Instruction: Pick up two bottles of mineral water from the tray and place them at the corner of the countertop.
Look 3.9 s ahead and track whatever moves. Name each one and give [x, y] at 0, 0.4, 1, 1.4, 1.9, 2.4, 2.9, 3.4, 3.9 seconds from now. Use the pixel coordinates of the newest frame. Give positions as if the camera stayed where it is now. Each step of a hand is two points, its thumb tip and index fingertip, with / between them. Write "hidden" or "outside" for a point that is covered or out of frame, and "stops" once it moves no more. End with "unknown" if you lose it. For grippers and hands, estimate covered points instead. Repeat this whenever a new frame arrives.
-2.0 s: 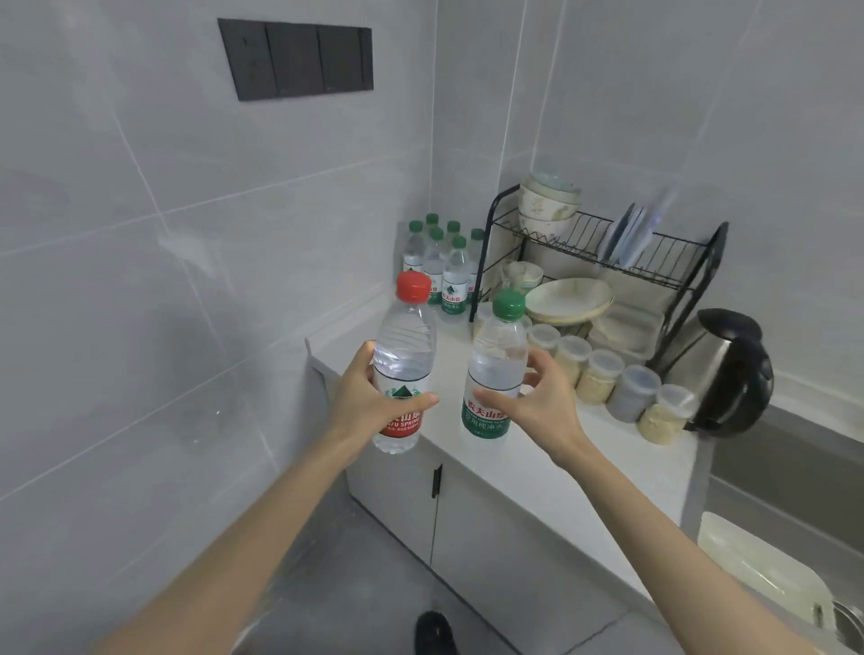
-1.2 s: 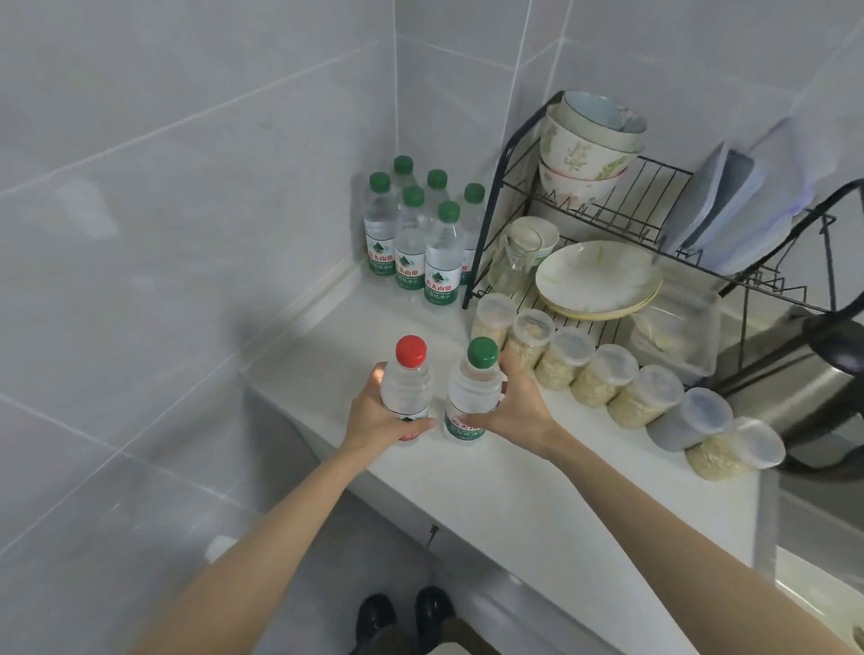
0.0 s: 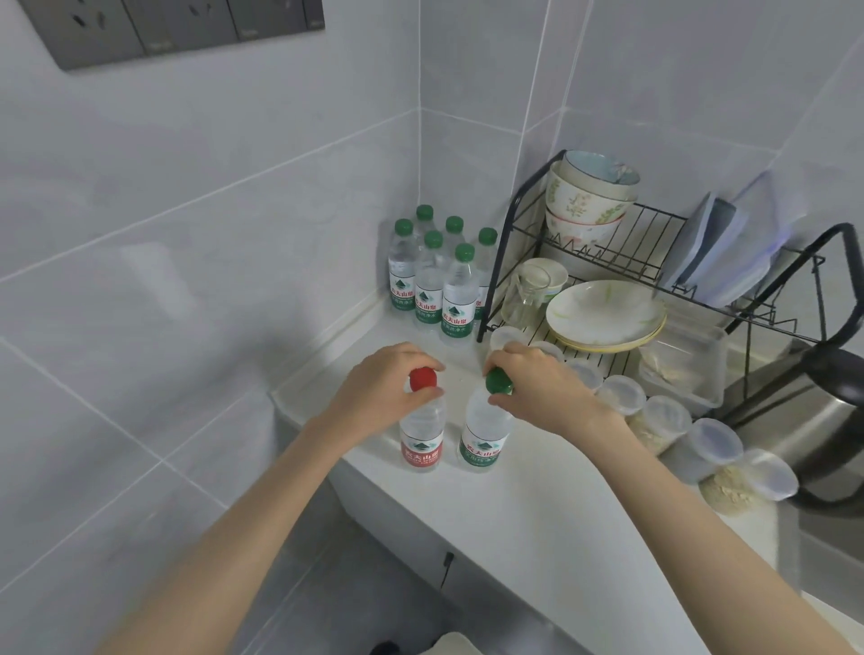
red-capped water bottle: [421, 423] [420, 420] [388, 319] [379, 287] [380, 284] stops
green-capped water bottle: [487, 421] [490, 421] [444, 340] [419, 303] [405, 292] [404, 292] [408, 299] stops
left hand: [442, 391]/[445, 365] [430, 401]/[427, 373] [391, 300]/[395, 279] [379, 267]/[386, 251] [382, 257]/[388, 237] [370, 264]/[383, 233] [363, 260]/[371, 231] [430, 281]/[436, 251] [517, 329]/[531, 293]
right hand: [489, 392]/[486, 368] [484, 391]/[483, 373] [441, 317]/[441, 298] [416, 282]/[418, 269] [400, 267]/[405, 252] [402, 271]/[408, 255] [417, 274]/[426, 232] [520, 308]/[514, 279] [630, 385]/[639, 339]

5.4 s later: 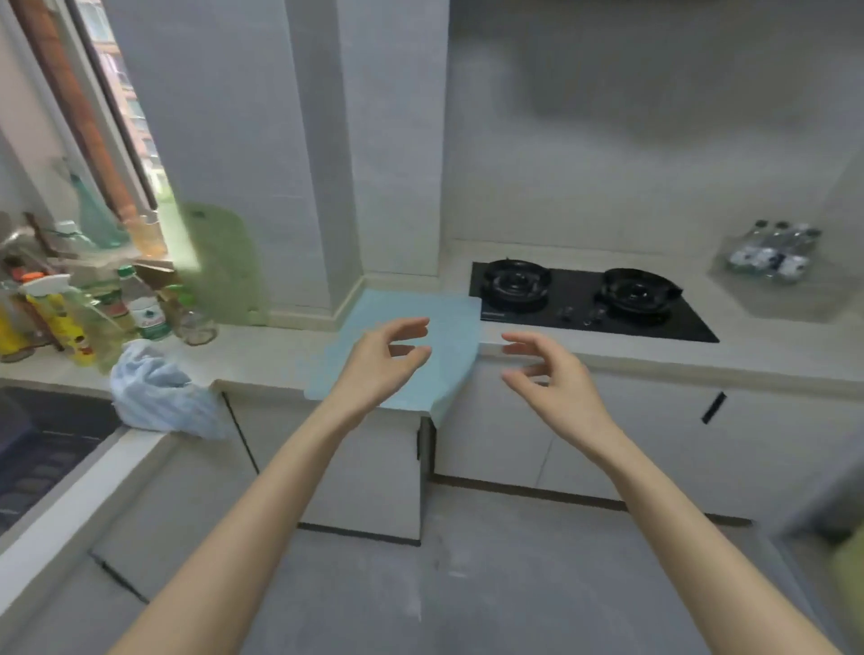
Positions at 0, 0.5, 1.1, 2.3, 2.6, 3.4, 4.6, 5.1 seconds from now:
green-capped water bottle: [798, 257] [798, 257] [798, 257] [798, 257] [798, 257] [799, 257] [761, 222] [741, 229]
left hand: [428, 341]/[431, 314] [621, 272]/[627, 255] [735, 212]/[745, 200] [788, 254]/[773, 242] [780, 268]/[762, 256] [781, 270]/[763, 258] [783, 228]/[757, 217] [759, 238]/[742, 231]
right hand: [504, 371]/[501, 335] [693, 290]/[698, 265] [789, 230]/[797, 214] [860, 229]/[860, 217] [839, 235]/[838, 226] [808, 238]/[814, 232] [781, 187]/[782, 180] [770, 188]/[766, 181]

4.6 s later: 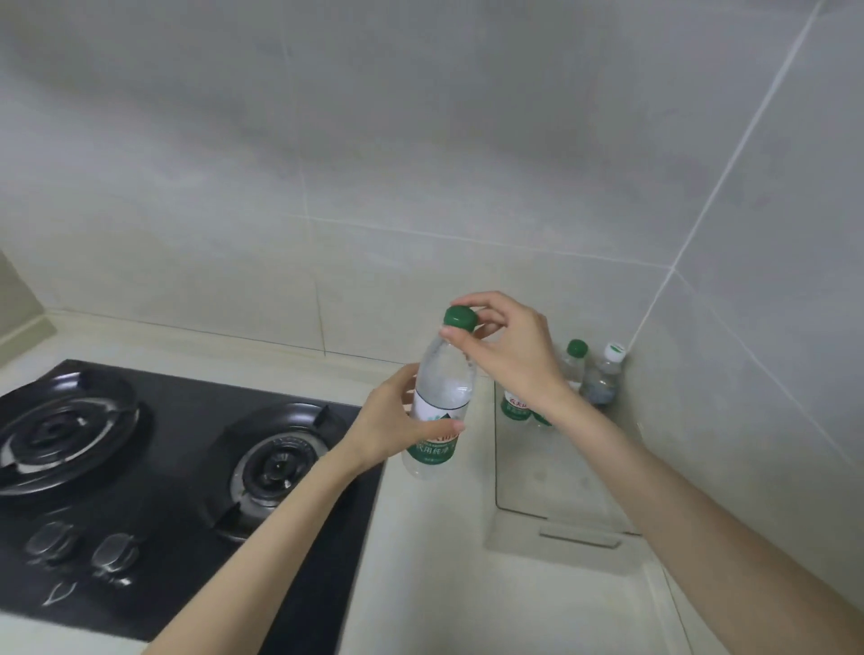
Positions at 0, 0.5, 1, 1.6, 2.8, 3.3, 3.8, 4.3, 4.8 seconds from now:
green-capped water bottle: [441, 392] [403, 400] [427, 361] [424, 369] [164, 439] outside hidden hidden hidden
green-capped water bottle: [516, 400] [516, 400] [524, 381] [525, 385] [336, 434] outside hidden hidden hidden
left hand: [462, 428]/[441, 375] [424, 436]/[409, 403] [453, 388]/[434, 368] [451, 394]/[432, 375] [213, 510]/[172, 464] unknown
right hand: [441, 331]/[454, 308] [411, 333]/[417, 308] [528, 350]/[533, 324] [533, 360]/[538, 346] [313, 360]/[294, 303] unknown

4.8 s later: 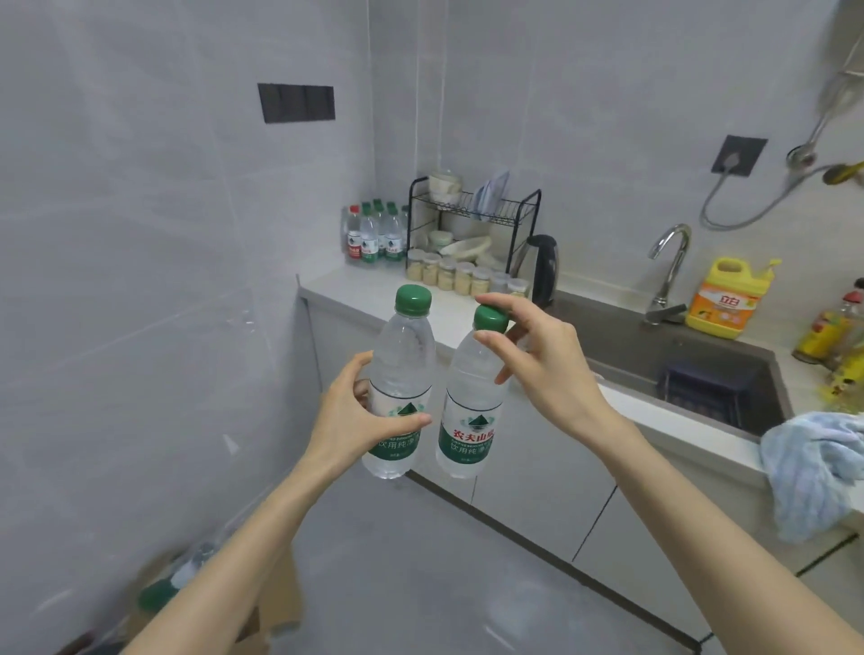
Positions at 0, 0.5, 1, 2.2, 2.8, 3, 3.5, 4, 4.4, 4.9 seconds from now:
green-capped water bottle: [400, 384] [337, 279] [338, 238] [348, 258] [341, 238] [342, 241] [342, 244] [342, 241] [342, 242] [346, 227]
green-capped water bottle: [474, 394] [389, 282] [375, 244] [367, 250] [370, 255] [369, 255] [380, 235] stops
left hand: [433, 425]/[389, 359] [355, 297]/[335, 263] [352, 247]/[335, 228] [351, 262]/[346, 246] [345, 227]/[343, 213] [346, 227]/[349, 221] [347, 227]/[346, 224] [346, 224]/[349, 219] [347, 225]/[347, 221] [347, 216]/[346, 212]
right hand: [481, 331]/[477, 296] [387, 236]/[386, 215] [370, 210]/[370, 197] [363, 230]/[369, 220] [364, 233]/[368, 228] [363, 231]/[367, 227] [375, 216]/[378, 212] [379, 220]/[381, 214] [388, 227]/[382, 212] [386, 220]/[382, 213]

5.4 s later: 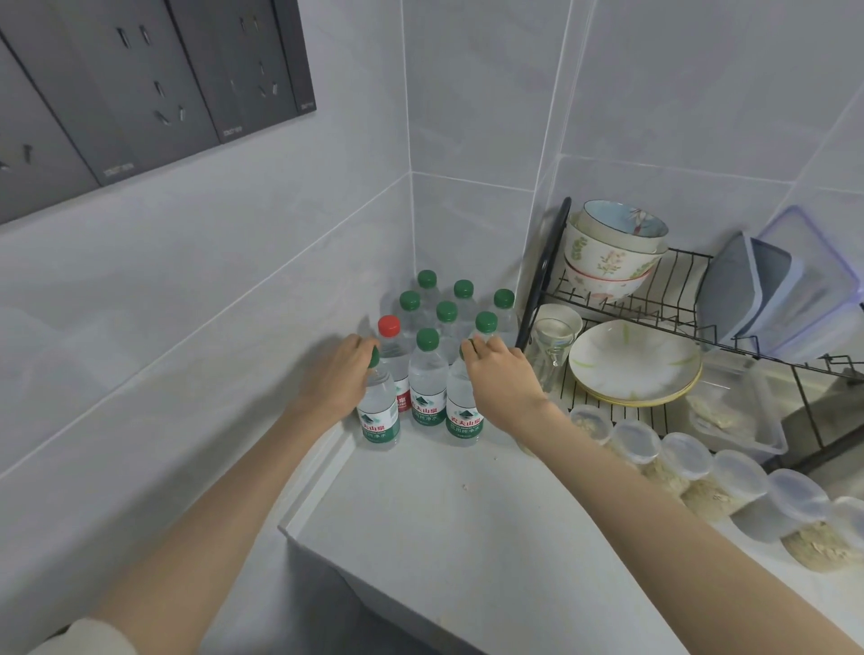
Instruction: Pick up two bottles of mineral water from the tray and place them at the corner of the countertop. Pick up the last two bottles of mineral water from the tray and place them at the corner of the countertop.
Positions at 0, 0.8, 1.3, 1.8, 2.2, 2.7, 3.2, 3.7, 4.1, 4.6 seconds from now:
green-capped water bottle: [377, 401] [381, 424] [381, 424] [381, 424] [381, 424] hidden hidden hidden hidden hidden
left hand: [357, 371]/[370, 356] [405, 372]/[413, 338] [451, 399]/[457, 358] [619, 577]/[645, 530] outside unknown
right hand: [487, 379]/[470, 338] [489, 365]/[487, 325] [581, 405]/[568, 378] [800, 654]/[781, 583] unknown

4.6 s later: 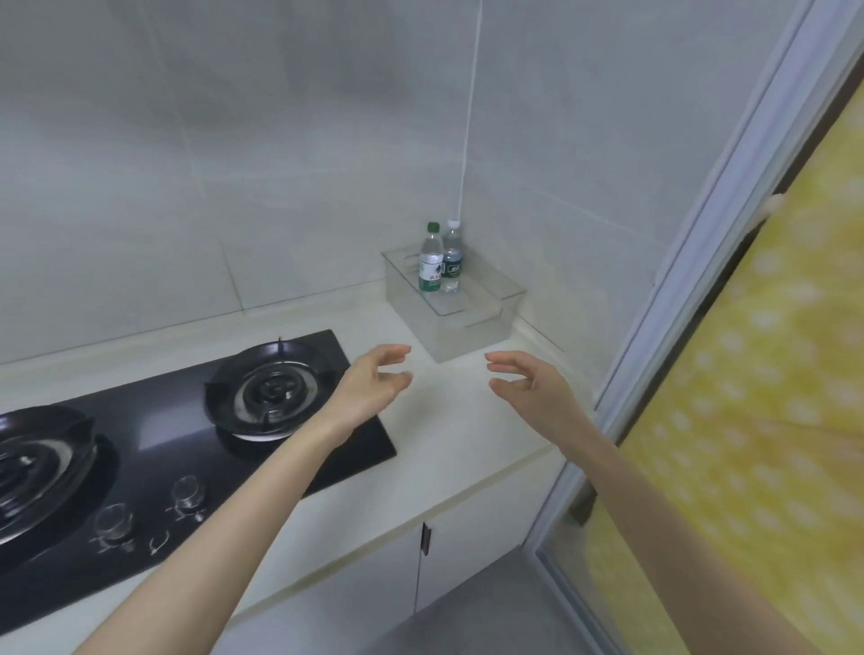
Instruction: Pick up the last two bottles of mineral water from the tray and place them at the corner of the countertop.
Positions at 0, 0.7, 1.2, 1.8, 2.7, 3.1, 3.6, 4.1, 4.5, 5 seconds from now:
green-capped water bottle: [431, 259] [431, 259] [431, 259] [430, 259] [434, 281] [430, 291] [428, 296] [427, 294] [431, 291] [430, 264]
white-capped water bottle with dark green label: [451, 257] [451, 257] [451, 257] [451, 257] [451, 257] [451, 251] [450, 260] [453, 277] [449, 283] [456, 261]
left hand: [409, 373]/[412, 347] [442, 291]/[422, 278] [436, 286]/[414, 277] [433, 286]/[416, 274] [437, 287]/[413, 268] [455, 278]/[416, 272] [448, 292]/[423, 278] [449, 288]/[425, 275] [450, 283]/[430, 272] [454, 256]/[430, 246]
right hand: [489, 381]/[484, 357] [482, 253]/[474, 239] [444, 237]/[438, 224] [433, 235]/[429, 225] [437, 247]/[433, 245] [454, 219]/[455, 209] [449, 241]/[450, 230] [453, 259]/[456, 240] [449, 281]/[453, 260] [452, 259]/[461, 239]

